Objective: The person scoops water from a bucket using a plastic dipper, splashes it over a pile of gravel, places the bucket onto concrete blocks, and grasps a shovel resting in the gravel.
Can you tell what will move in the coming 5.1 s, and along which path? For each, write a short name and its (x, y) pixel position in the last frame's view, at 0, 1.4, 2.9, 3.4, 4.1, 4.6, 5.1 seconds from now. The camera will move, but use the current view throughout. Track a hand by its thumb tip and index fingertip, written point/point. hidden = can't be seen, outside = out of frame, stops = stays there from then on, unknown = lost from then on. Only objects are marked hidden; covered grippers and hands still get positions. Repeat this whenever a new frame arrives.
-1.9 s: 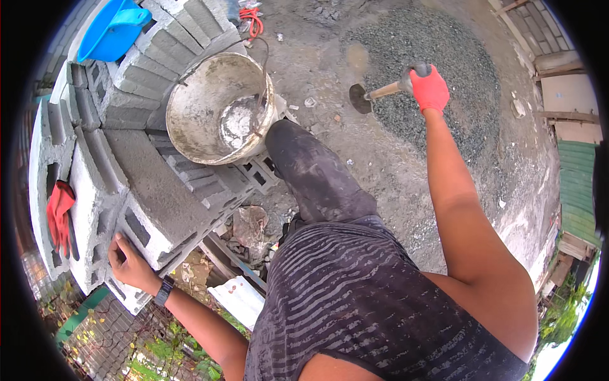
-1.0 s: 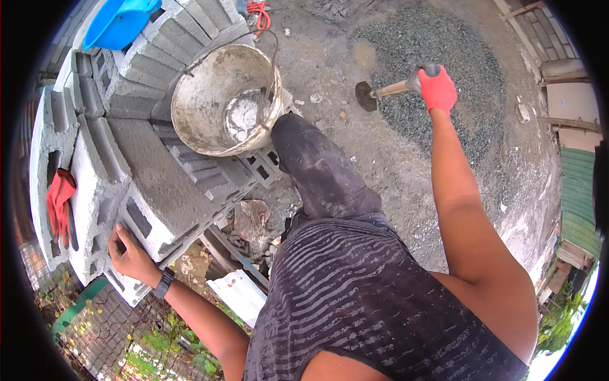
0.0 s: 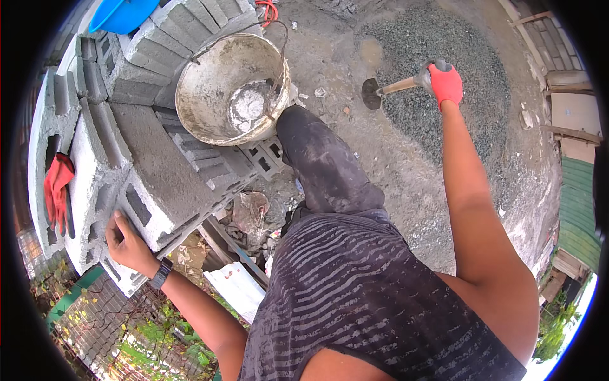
wooden-handled shovel: (396, 87) (392, 104) (417, 97) (421, 106) (419, 96) stops
left hand: (117, 213)/(118, 214) (114, 211)/(115, 212) (143, 181)/(133, 183) (135, 194)/(133, 190) (139, 192)/(138, 192) (119, 224)/(110, 225) (121, 227)/(109, 224)
right hand: (428, 66)/(442, 66) (422, 101)/(434, 100) (443, 84)/(442, 81) (455, 113)/(455, 107) (463, 88)/(460, 87) (468, 97)/(464, 96) (466, 92)/(463, 94)

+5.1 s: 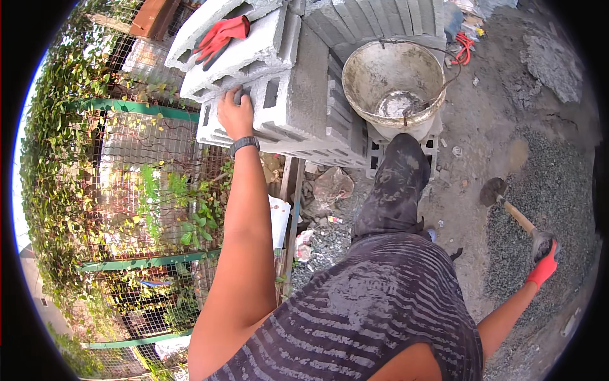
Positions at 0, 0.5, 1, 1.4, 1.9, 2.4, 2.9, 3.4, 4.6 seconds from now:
left hand: (244, 97)/(237, 88) (243, 96)/(230, 89) (243, 97)/(231, 89) (244, 97)/(232, 89) (240, 98)/(232, 89) (231, 95)/(224, 86) (234, 93)/(224, 92) (232, 89)/(223, 91) (241, 89)/(230, 83)

